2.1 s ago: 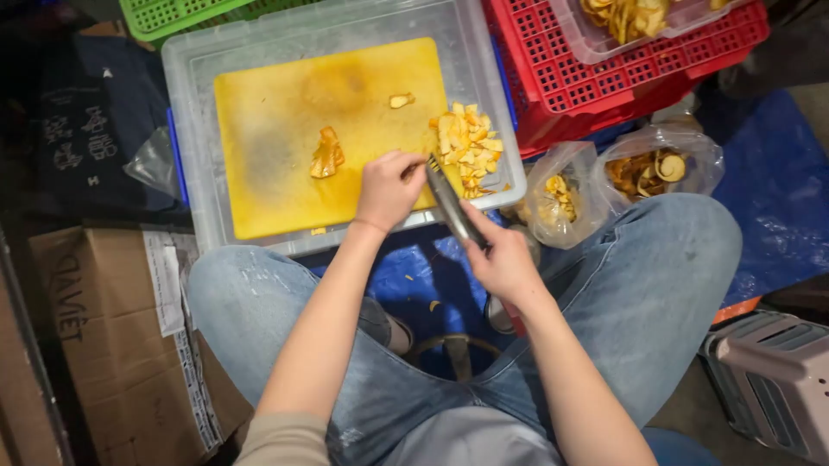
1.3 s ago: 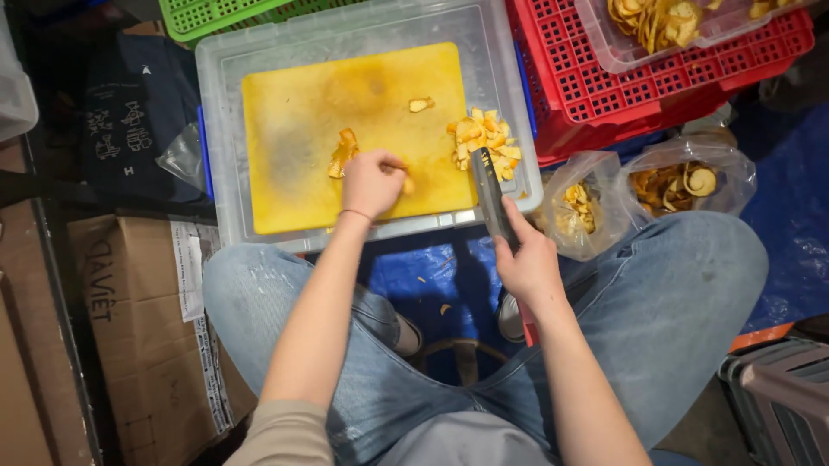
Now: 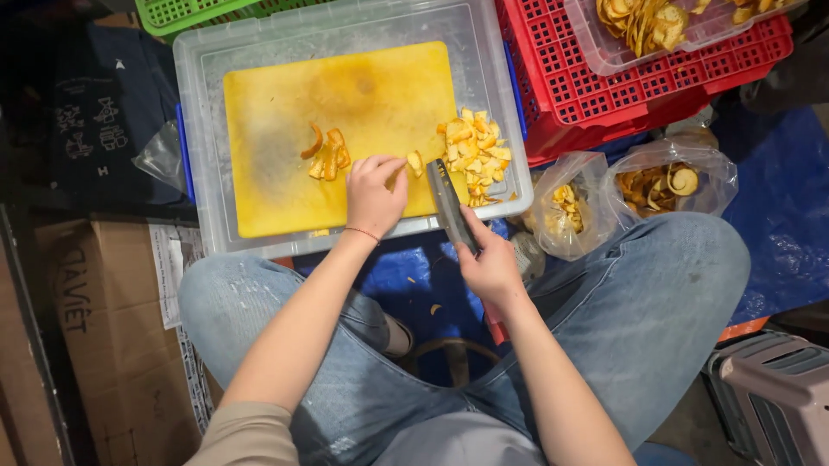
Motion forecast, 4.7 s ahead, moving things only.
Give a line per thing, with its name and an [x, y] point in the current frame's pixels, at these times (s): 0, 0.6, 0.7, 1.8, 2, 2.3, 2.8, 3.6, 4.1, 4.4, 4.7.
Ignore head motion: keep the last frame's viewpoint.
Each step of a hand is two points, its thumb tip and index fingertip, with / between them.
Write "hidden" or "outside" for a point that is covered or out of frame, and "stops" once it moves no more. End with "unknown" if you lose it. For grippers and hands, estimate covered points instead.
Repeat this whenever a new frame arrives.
red-handled kitchen knife: [461, 238] [451, 228] [448, 227] [437, 212] [440, 227] [445, 240] [477, 255] [404, 227] [378, 204] [488, 140] [760, 106]
bunch of trimmed orange peel slices: [330, 155] [330, 155] [330, 155] [330, 155] [330, 155] [330, 155] [330, 155] [328, 149] [356, 137] [469, 46] [669, 42]
left hand: [403, 175]/[409, 166] [416, 174]/[411, 164] [415, 174]/[411, 164] [411, 171]/[414, 169] [414, 182]/[411, 170] [410, 183]/[411, 179] [411, 167]/[418, 141] [354, 158]/[316, 118] [363, 135]/[361, 118] [479, 57]/[484, 34] [668, 29]/[686, 17]
right hand: [460, 248]/[464, 207] [447, 236]/[451, 194] [446, 234]/[450, 194] [434, 224]/[436, 185] [440, 236]/[440, 197] [449, 251]/[443, 211] [475, 266]/[474, 221] [402, 234]/[405, 198] [376, 208]/[370, 169] [487, 148]/[483, 97] [764, 112]/[790, 63]

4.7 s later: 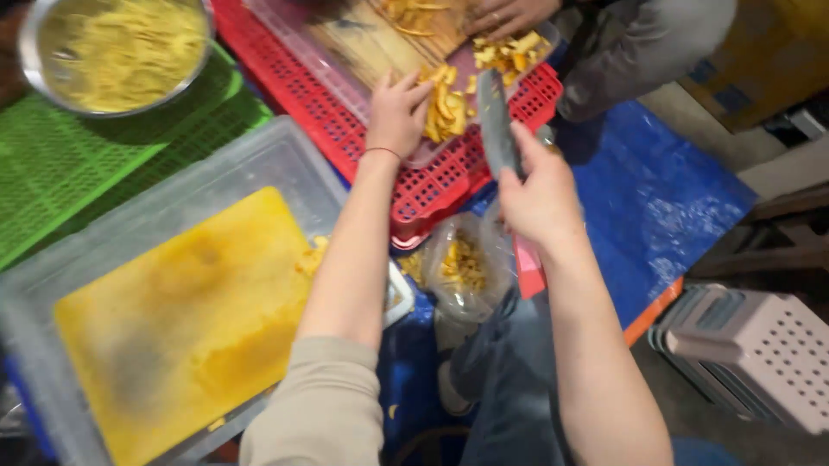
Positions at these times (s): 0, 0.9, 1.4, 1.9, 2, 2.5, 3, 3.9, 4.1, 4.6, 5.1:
red-handled kitchen knife: [505, 166] [443, 145] [411, 147] [426, 110] [438, 108] [426, 141] [368, 180] [249, 256] [232, 245] [248, 266] [286, 298]
bunch of trimmed orange peel slices: [439, 98] [408, 74] [408, 74] [408, 74] [408, 74] [408, 74] hidden hidden hidden hidden hidden
long orange peel strip: hidden hidden hidden hidden hidden [497, 197] [389, 282] [135, 298] [129, 293] [128, 294] [80, 317]
left hand: [426, 98]/[435, 84] [518, 142]/[509, 130] [487, 137]/[478, 133] [494, 162]/[485, 161] [503, 178]/[494, 177] [508, 207]/[494, 196] [404, 288]/[392, 265] [131, 316]/[86, 282] [123, 306]/[100, 280] [129, 314]/[123, 303] [38, 316]/[43, 305]
right hand: [508, 173]/[508, 122] [455, 160]/[444, 117] [423, 166]/[413, 129] [424, 127]/[424, 86] [429, 115]/[431, 75] [411, 134]/[420, 95] [350, 180]/[368, 132] [257, 268]/[226, 232] [246, 256]/[213, 216] [256, 274]/[228, 237] [293, 313]/[264, 264]

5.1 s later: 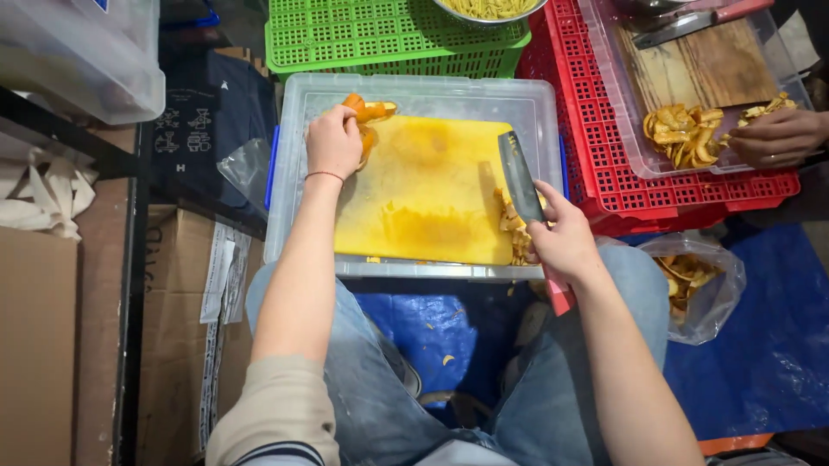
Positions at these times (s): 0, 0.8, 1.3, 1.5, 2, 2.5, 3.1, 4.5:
red-handled kitchen knife: [532, 214] [528, 251] [472, 287] [453, 285] [443, 263] [437, 258] [428, 262] [525, 271]
long orange peel strip: [364, 140] [443, 213] [421, 227] [427, 230] [424, 231] [419, 226] [424, 221] [434, 220]
left hand: [352, 121]/[355, 117] [455, 195]/[451, 200] [406, 233]/[396, 233] [408, 239]/[397, 242] [415, 243]/[399, 228] [402, 232]/[397, 228] [373, 249]/[379, 246] [408, 234]/[405, 222]
right hand: [534, 226]/[533, 182] [526, 255]/[534, 227] [474, 299]/[474, 280] [455, 306]/[458, 288] [454, 310]/[446, 259] [449, 308]/[441, 256] [443, 305]/[433, 256] [527, 282]/[540, 242]

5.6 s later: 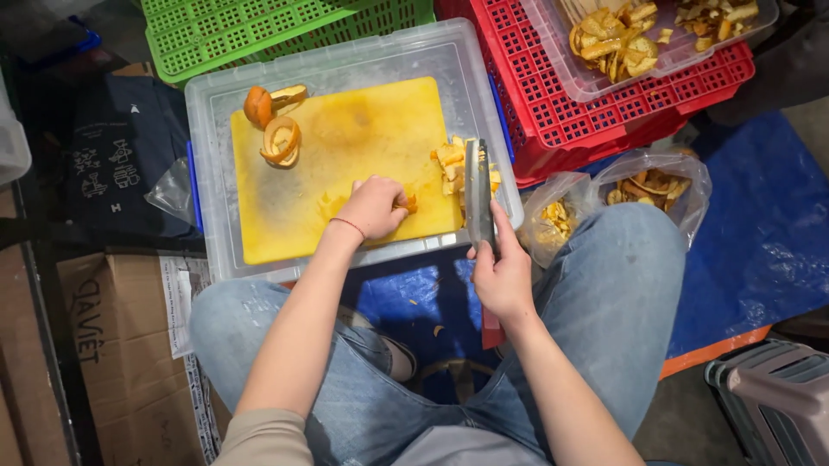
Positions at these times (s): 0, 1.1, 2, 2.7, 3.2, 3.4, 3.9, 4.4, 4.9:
red-handled kitchen knife: [482, 233] [470, 243] [439, 260] [420, 270] [373, 257] [366, 255] [363, 252] [358, 257] [355, 256]
long orange peel strip: [405, 202] [363, 140] stops
coiled orange peel spiral: [281, 141] [321, 93] [361, 188] [350, 195] [338, 207] stops
left hand: [404, 211]/[402, 210] [321, 131]/[315, 122] [351, 207]/[370, 190] [335, 197]/[334, 204] [321, 204]/[322, 201] [312, 202]/[315, 191] [329, 216]/[332, 195] [336, 232]/[327, 213] [342, 231]/[324, 223]
right hand: [486, 247]/[494, 202] [472, 250]/[479, 209] [442, 270]/[440, 226] [428, 286]/[412, 242] [400, 292]/[378, 251] [400, 297]/[373, 252] [399, 295]/[370, 250] [391, 308]/[366, 255] [389, 308]/[362, 257]

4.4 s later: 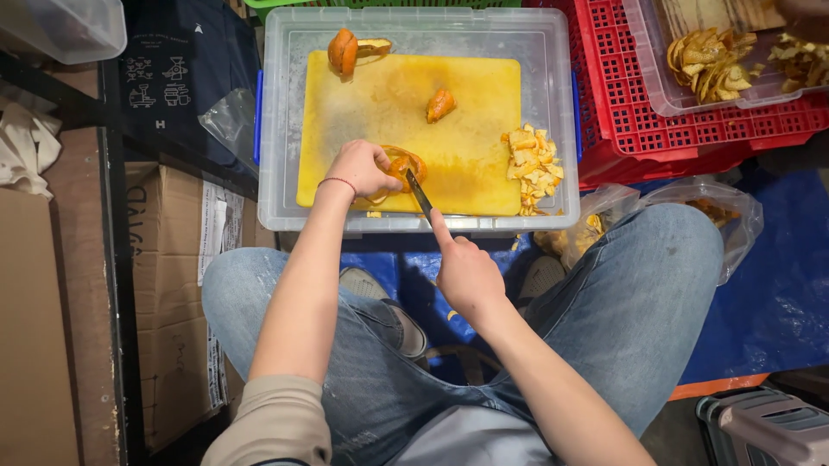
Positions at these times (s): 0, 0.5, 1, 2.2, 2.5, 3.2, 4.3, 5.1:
red-handled kitchen knife: [430, 214] [427, 211] [419, 210] [418, 206] [420, 208] [418, 201] [412, 200] [475, 244]
coiled orange peel spiral: [399, 171] [396, 170] [395, 169] [395, 173] [395, 170] [397, 167] [398, 164] [406, 155]
left hand: [396, 189]/[389, 169] [399, 190]/[383, 179] [399, 189]/[379, 179] [397, 187]/[371, 188] [397, 186]/[370, 188] [398, 182]/[375, 187] [382, 174]/[385, 175] [427, 126]/[414, 123]
right hand: [455, 269]/[437, 214] [451, 269]/[432, 215] [444, 265]/[425, 212] [426, 260]/[418, 206] [425, 257]/[419, 205] [421, 249]/[419, 203] [432, 255]/[416, 202] [480, 262]/[479, 215]

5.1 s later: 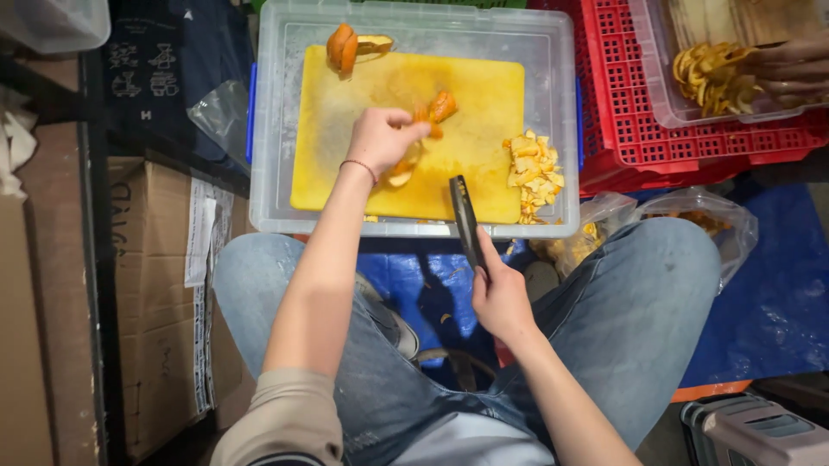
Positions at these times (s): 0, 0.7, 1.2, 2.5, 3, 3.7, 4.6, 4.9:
red-handled kitchen knife: [475, 256] [488, 250] [448, 234] [436, 222] [444, 217] [436, 215] [469, 239] [439, 230]
coiled orange peel spiral: [405, 160] [420, 161] [407, 174] [404, 176] [404, 176] [403, 178] [388, 171] [405, 178]
left hand: [429, 132]/[415, 127] [416, 141]/[421, 124] [409, 161]/[418, 149] [403, 165]/[413, 154] [402, 167]/[413, 156] [398, 164]/[409, 153] [373, 171]/[364, 178] [401, 183]/[388, 189]
right hand: [480, 276]/[480, 227] [489, 267]/[495, 222] [466, 278]/[453, 225] [468, 271]/[441, 222] [474, 266]/[450, 217] [466, 263]/[440, 217] [478, 258]/[466, 217] [456, 274]/[443, 223]

